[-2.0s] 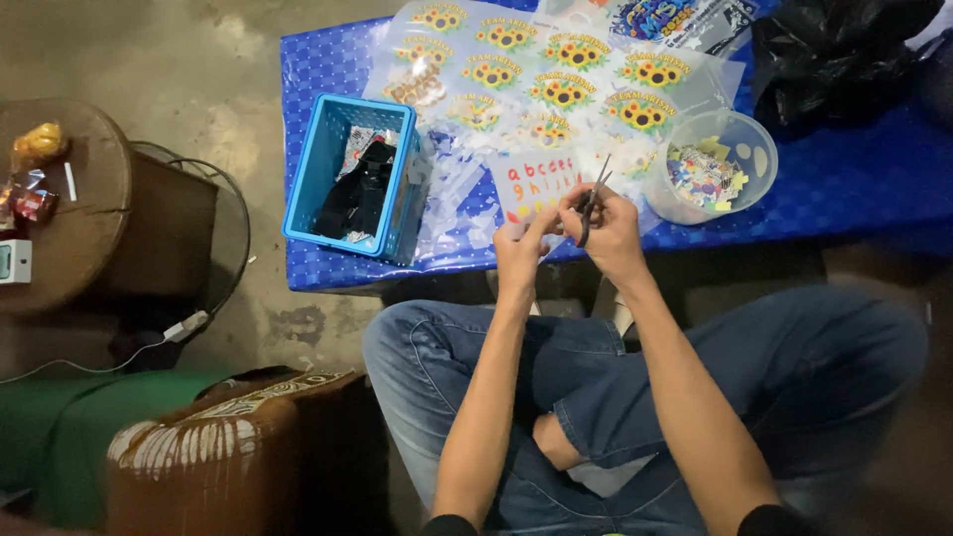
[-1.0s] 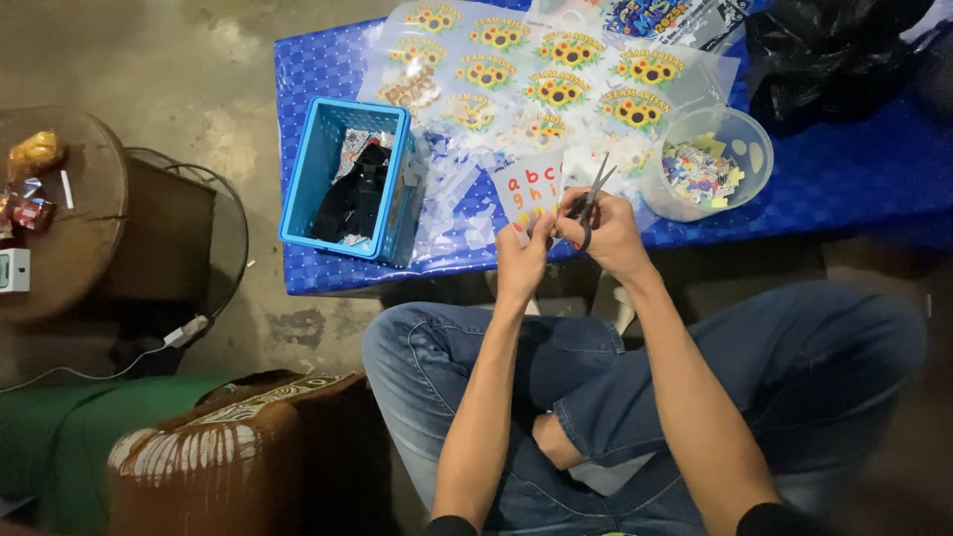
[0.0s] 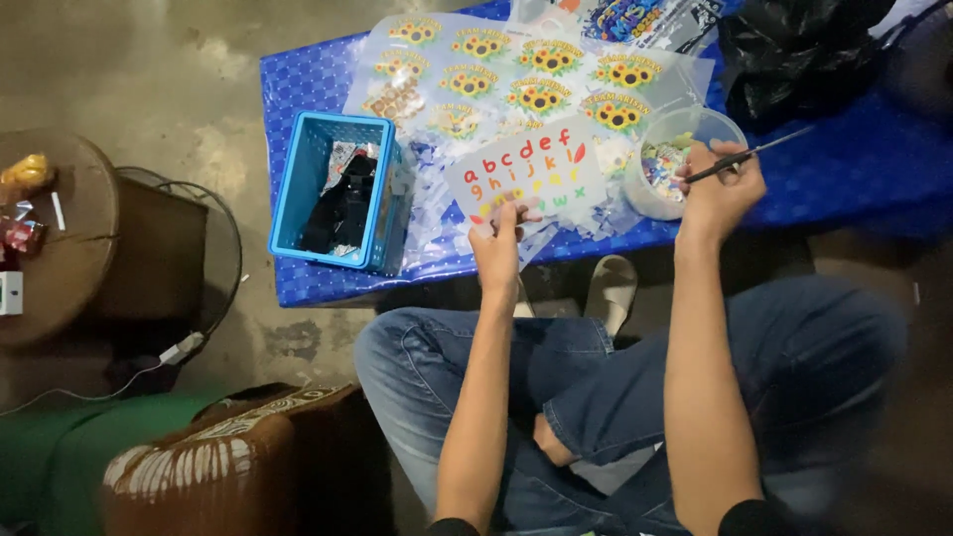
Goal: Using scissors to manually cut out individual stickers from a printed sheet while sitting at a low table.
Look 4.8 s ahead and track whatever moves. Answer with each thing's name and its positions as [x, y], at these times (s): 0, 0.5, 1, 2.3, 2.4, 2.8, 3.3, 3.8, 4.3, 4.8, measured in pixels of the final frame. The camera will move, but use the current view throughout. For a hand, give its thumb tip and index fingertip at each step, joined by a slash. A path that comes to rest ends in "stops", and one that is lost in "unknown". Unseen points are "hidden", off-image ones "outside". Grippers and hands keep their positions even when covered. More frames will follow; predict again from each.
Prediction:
black-handled scissors: [737, 158] [674, 170] [606, 183] [538, 232] [540, 229] stops
alphabet sticker sheet: [526, 182] [538, 181] [522, 185] [510, 180] stops
left hand: [516, 198]/[528, 202] [528, 202]/[529, 193] [543, 203]/[530, 198] [524, 189]/[515, 188] [527, 185]/[516, 181] [520, 182]/[505, 186] [521, 190]/[504, 186] [528, 194]/[499, 185] stops
right hand: [693, 149]/[717, 146] [626, 158]/[646, 159] [573, 196]/[593, 176] [507, 253]/[528, 247] [503, 248]/[527, 248] [517, 249]/[540, 256] stops

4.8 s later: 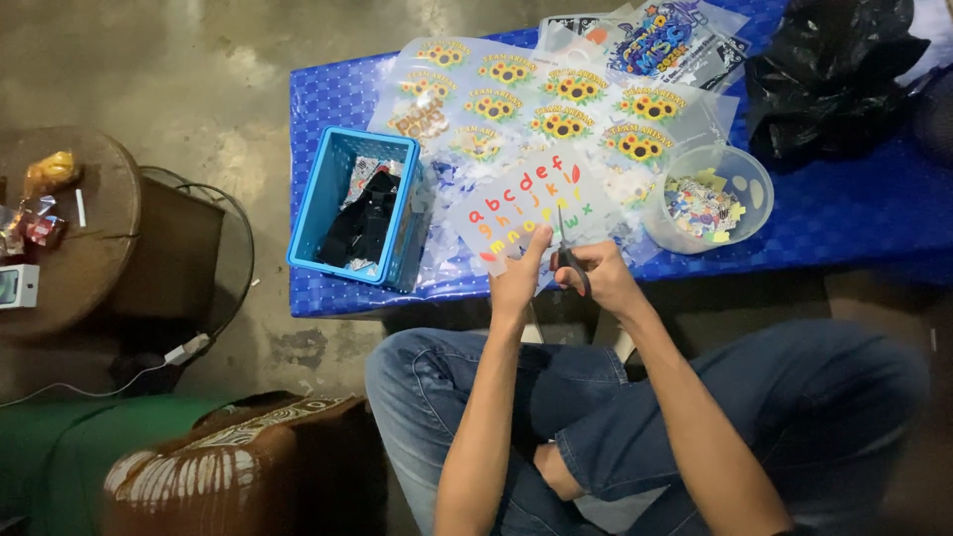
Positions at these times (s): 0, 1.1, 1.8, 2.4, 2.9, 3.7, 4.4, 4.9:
left hand: [562, 224]/[528, 210] [556, 221]/[528, 210] [550, 238]/[539, 223] [546, 233]/[532, 227] [544, 229]/[532, 233] [544, 230]/[531, 221] [548, 231]/[536, 230] [547, 230]/[535, 235]
right hand: [541, 274]/[561, 286] [544, 277]/[563, 289] [548, 294]/[570, 302] [546, 297]/[574, 304] [542, 290]/[558, 296] stops

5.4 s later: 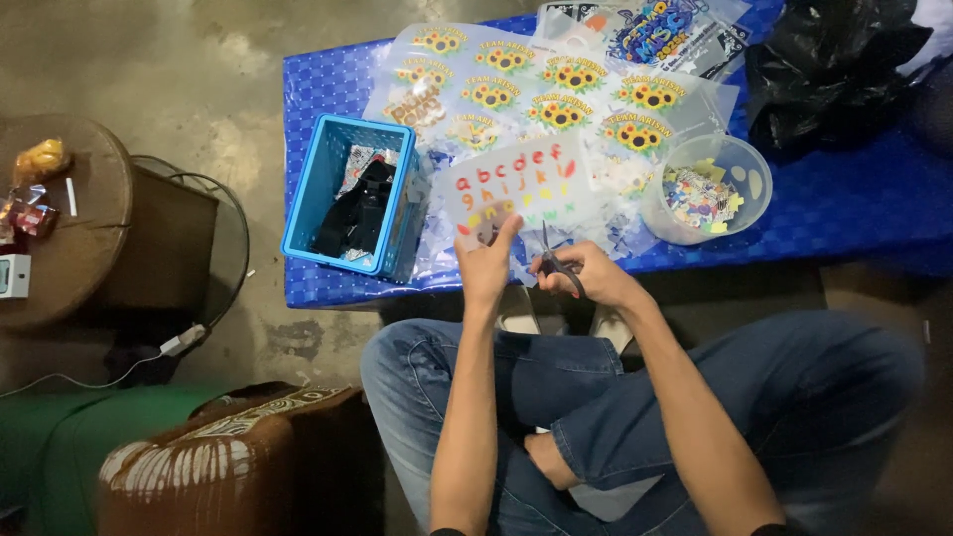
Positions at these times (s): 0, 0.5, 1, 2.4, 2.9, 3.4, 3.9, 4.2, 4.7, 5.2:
black-handled scissors: [549, 259] [564, 240] [626, 205] [570, 232] [557, 257] stops
alphabet sticker sheet: [517, 197] [525, 200] [547, 206] [494, 231] [499, 222] [507, 224] [508, 223] [509, 227] stops
left hand: [517, 224]/[500, 211] [545, 215]/[516, 201] [567, 218]/[545, 204] [506, 200]/[489, 207] [519, 215]/[511, 228] [537, 221]/[528, 235] [532, 215]/[524, 224] [531, 212]/[524, 216] [534, 217]/[525, 215] [544, 227]/[528, 219]
right hand: [531, 283]/[546, 289] [533, 266]/[546, 265] [580, 213]/[597, 228] [538, 248]/[544, 231] [538, 279]/[555, 272] [534, 278]/[568, 280] [534, 271]/[560, 280] [532, 274]/[556, 281] [535, 275]/[560, 282] [534, 281]/[565, 283]

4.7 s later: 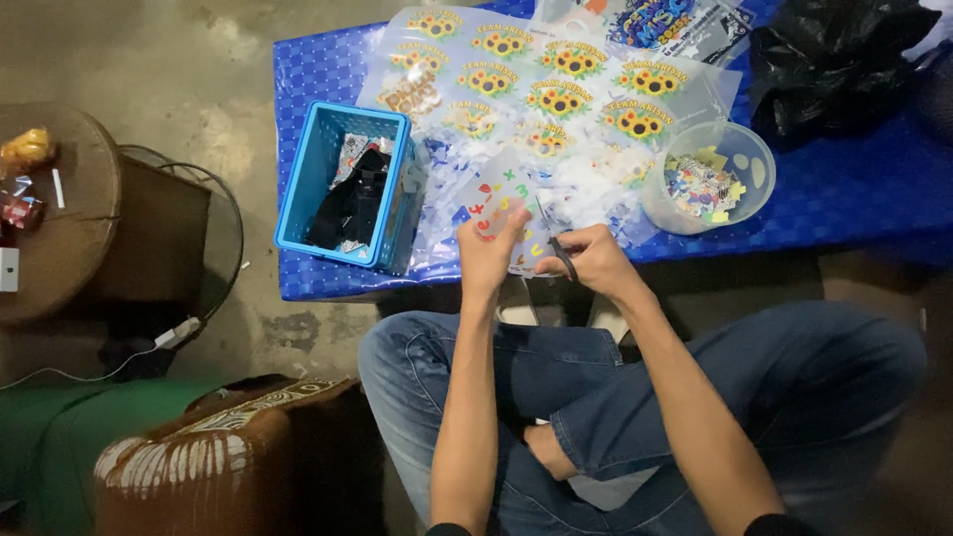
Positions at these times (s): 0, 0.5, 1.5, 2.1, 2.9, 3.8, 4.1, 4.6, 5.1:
alphabet sticker sheet: [508, 213] [513, 217] [525, 223] [525, 224] [522, 223] [510, 228] [511, 229] [511, 230] [519, 230]

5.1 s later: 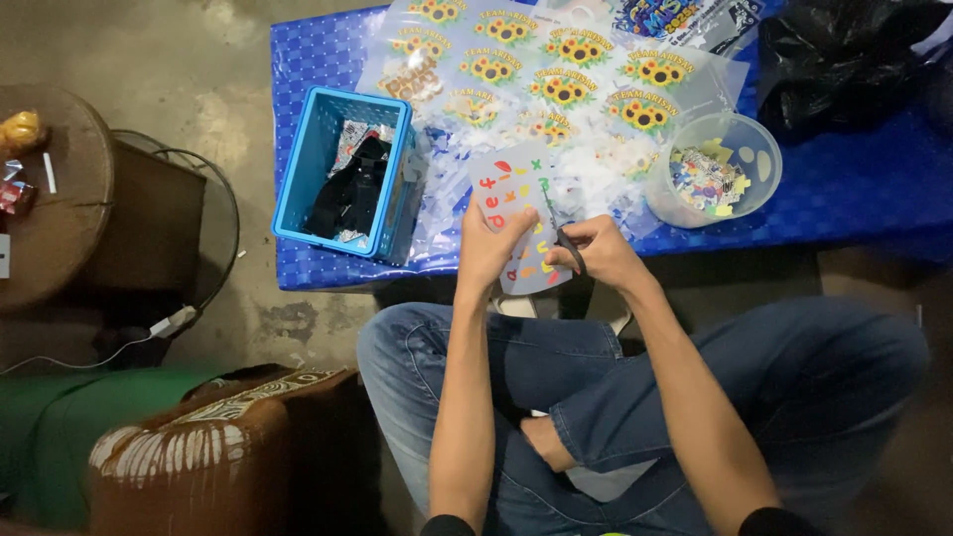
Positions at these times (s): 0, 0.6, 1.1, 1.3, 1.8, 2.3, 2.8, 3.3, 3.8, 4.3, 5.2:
black-handled scissors: [560, 235] [560, 246] [562, 268] [563, 268] [561, 251] [563, 238] [571, 230] [563, 228] [564, 224] [568, 221] [561, 238]
alphabet sticker sheet: [523, 220] [524, 227] [525, 246] [525, 246] [523, 236] [520, 217] [536, 217] [533, 215] [539, 214] [544, 212] [533, 231]
left hand: [541, 210]/[515, 188] [545, 238]/[515, 197] [537, 249]/[510, 204] [539, 256]/[511, 206] [539, 242]/[505, 192] [543, 210]/[506, 184] [557, 206]/[544, 210] [546, 206]/[541, 220] [554, 199]/[547, 221] [555, 209]/[546, 231] [547, 213]/[529, 234]
right hand: [537, 256]/[567, 265] [543, 276]/[567, 276] [551, 296]/[567, 296] [550, 295]/[579, 299] [545, 281]/[569, 285] [545, 254]/[571, 265] [542, 240]/[560, 256] [539, 243]/[566, 262] [540, 240]/[566, 260] [534, 237]/[566, 258] [545, 265]/[581, 271]

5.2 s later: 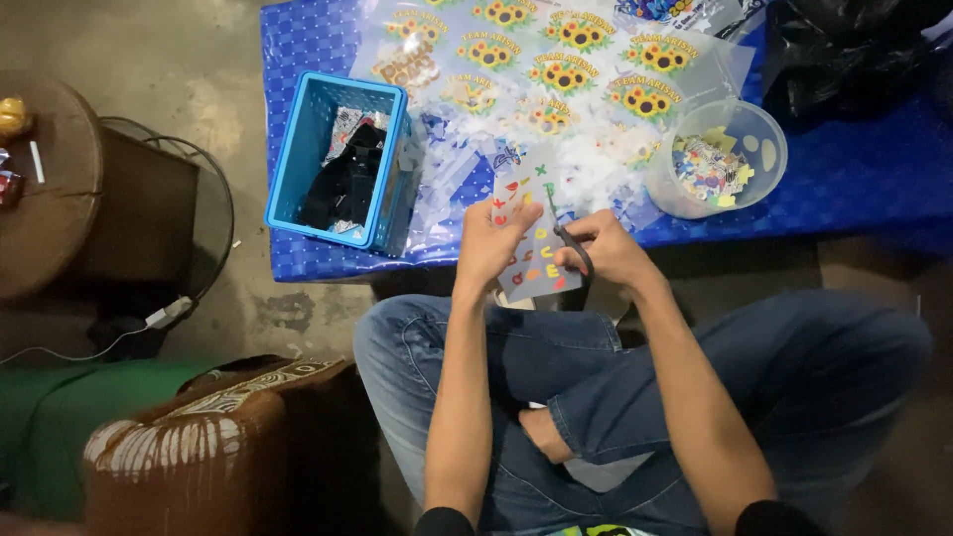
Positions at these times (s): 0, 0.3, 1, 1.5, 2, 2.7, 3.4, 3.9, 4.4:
black-handled scissors: [561, 232] [562, 242] [564, 245] [560, 244] [600, 194] [662, 185] [652, 184] [626, 187] [551, 249]
alphabet sticker sheet: [533, 226] [530, 234] [528, 241] [527, 238] [529, 242] [620, 164] [581, 163] [548, 168] [506, 167]
left hand: [547, 207]/[529, 230] [538, 221]/[522, 240] [538, 225]/[518, 245] [536, 222]/[520, 239] [553, 235]/[536, 228] [574, 201]/[583, 217] [558, 193]/[564, 184] [547, 187]/[543, 193] [510, 185]/[509, 198]
right hand: [545, 261]/[582, 266] [552, 272]/[572, 276] [552, 277]/[563, 276] [549, 276]/[563, 277] [562, 215]/[575, 216] [612, 170]/[631, 164] [595, 166]/[618, 158] [576, 187]/[591, 189] [521, 278]/[534, 252]

